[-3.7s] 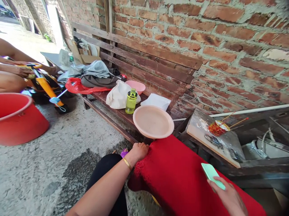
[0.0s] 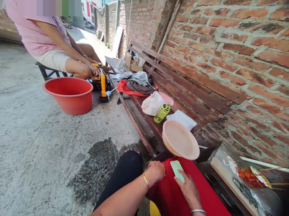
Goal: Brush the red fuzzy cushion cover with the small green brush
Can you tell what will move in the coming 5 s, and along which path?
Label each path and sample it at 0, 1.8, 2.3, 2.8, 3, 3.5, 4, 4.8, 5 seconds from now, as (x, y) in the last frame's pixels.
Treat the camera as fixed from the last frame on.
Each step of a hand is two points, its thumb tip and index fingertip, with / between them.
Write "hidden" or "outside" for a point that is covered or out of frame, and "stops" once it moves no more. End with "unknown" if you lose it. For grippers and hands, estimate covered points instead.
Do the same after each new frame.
small green brush: (178, 171) hidden (207, 187) outside (212, 188) (221, 197) outside outside outside

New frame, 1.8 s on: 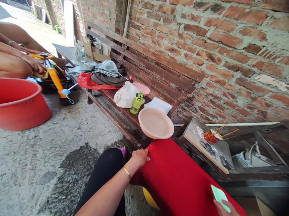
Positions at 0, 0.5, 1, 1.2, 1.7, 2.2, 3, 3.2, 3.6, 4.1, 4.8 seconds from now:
small green brush: hidden (184, 155) (213, 178) (187, 154) (194, 159) (222, 182) (214, 178) (208, 175) (194, 165) (199, 175) (190, 171)

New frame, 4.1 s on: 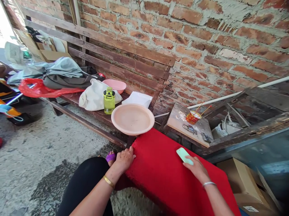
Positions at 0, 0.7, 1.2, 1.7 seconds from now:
small green brush: (185, 156) (176, 155) (196, 172) (210, 183)
right hand: (184, 162)/(185, 158) (177, 161)/(177, 157) (197, 179)/(197, 174) (212, 190)/(211, 187)

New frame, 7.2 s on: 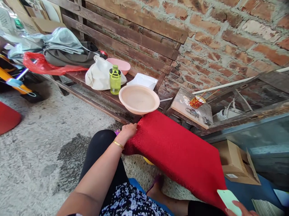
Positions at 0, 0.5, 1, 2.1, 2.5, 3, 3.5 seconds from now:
small green brush: (192, 181) (201, 188) (175, 156) (198, 171) (177, 157) (218, 191) (229, 207)

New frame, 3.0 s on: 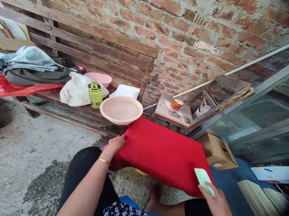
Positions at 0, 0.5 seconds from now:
small green brush: (205, 182) (216, 194)
right hand: (202, 184)/(204, 182) (215, 197)/(215, 195)

